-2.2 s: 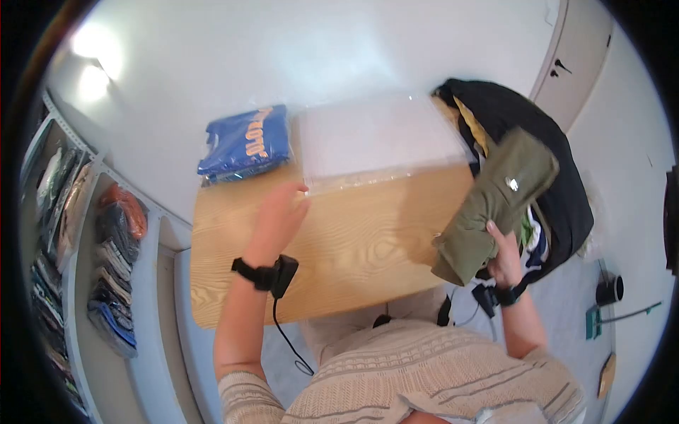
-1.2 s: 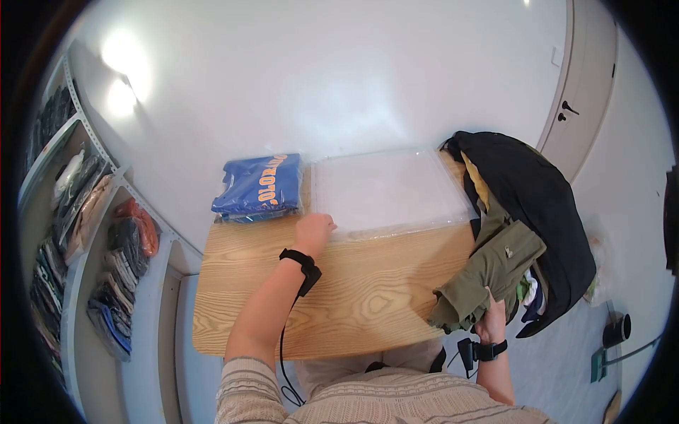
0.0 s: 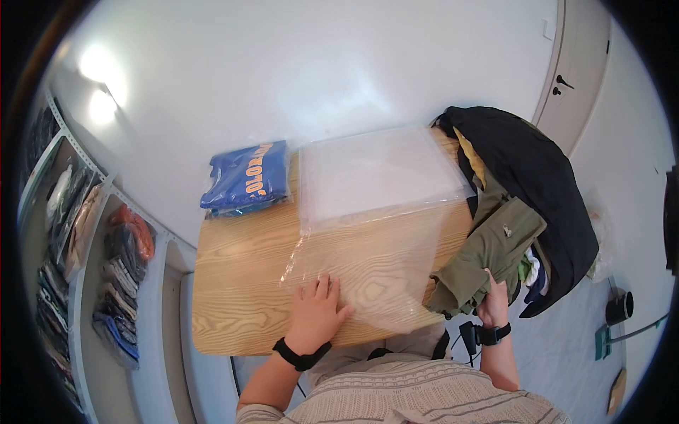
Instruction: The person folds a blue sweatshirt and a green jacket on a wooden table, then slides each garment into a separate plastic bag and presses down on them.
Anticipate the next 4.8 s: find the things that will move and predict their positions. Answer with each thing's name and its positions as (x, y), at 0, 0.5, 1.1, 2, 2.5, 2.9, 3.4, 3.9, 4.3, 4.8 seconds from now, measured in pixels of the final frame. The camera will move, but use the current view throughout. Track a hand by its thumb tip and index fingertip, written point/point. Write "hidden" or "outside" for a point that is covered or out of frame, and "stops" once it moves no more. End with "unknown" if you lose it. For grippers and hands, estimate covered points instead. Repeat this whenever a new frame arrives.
olive green jacket: (487, 255) (491, 259) (519, 264) (417, 300) (419, 285) (406, 263) (371, 226) (388, 219) (392, 220) (362, 253)
clear plastic bag: (371, 260) (359, 249) (370, 245) (369, 240) (372, 236) (380, 219) (355, 220) (387, 212) (393, 220) (360, 255)
left hand: (351, 307)/(337, 280) (339, 314)/(332, 289) (355, 316)/(359, 293) (346, 285)/(352, 249) (355, 292)/(365, 259) (373, 300)/(394, 274) (384, 323)/(408, 307) (356, 310)/(338, 277) (353, 315)/(351, 320) (368, 336)/(362, 343)
right hand: (485, 271)/(488, 254) (494, 273)/(495, 257) (511, 294)/(523, 267) (454, 331)/(448, 315) (438, 304)/(430, 285) (411, 283)/(407, 266) (382, 255)/(385, 229) (395, 238)/(395, 212) (395, 233)/(397, 210) (379, 248)/(396, 230)

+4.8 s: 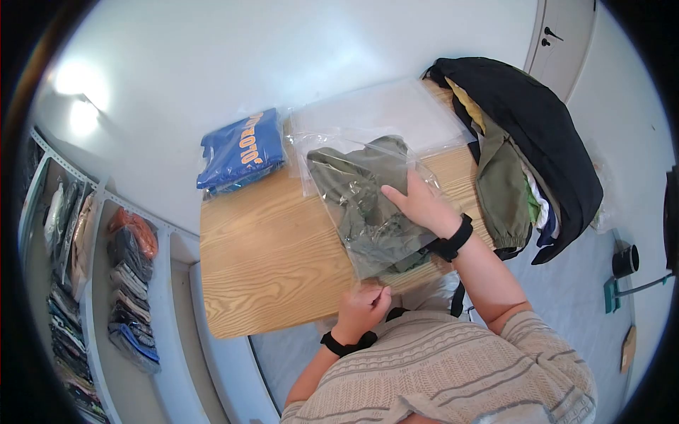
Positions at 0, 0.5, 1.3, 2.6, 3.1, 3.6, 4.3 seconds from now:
clear plastic bag: (369, 207) (370, 218) (373, 218) (369, 219) (370, 230) stops
left hand: (388, 291)/(382, 299) (388, 306)/(380, 311) (382, 311)/(384, 289) (317, 265)/(321, 277) (307, 292)/(308, 299) (309, 298)/(318, 280) (307, 294)/(311, 287)
right hand: (388, 196)/(402, 177) (372, 267)/(353, 235) (404, 249)/(373, 226) (429, 220)/(439, 235) (450, 242)/(454, 246) (446, 251)/(435, 237) (447, 254)/(439, 251)

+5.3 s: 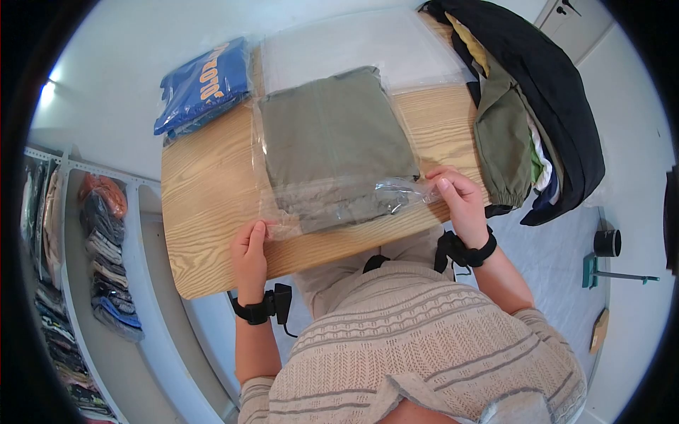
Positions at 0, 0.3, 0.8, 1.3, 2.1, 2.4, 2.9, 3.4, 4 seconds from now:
olive green jacket: (337, 146) (338, 148) (336, 150) (327, 153) (330, 146) (331, 147) (330, 144) (324, 144) (325, 141)
clear plastic bag: (339, 152) (340, 151) (339, 153) (329, 155) (331, 148) (333, 149) (330, 146) (324, 145) (325, 143)
left hand: (260, 223)/(272, 224) (256, 221)/(269, 227) (266, 211)/(276, 217) (262, 211)/(271, 218) (323, 203)/(319, 173) (320, 197)/(315, 167) (320, 191)/(316, 163) (322, 187)/(311, 146) (319, 182)/(314, 150)
right hand: (439, 181)/(429, 189) (442, 170)/(428, 179) (439, 162)/(440, 154) (375, 200)/(359, 187) (412, 177)/(412, 138) (432, 167)/(430, 174) (405, 172)/(392, 154) (371, 177)/(347, 157) (369, 171)/(349, 158)

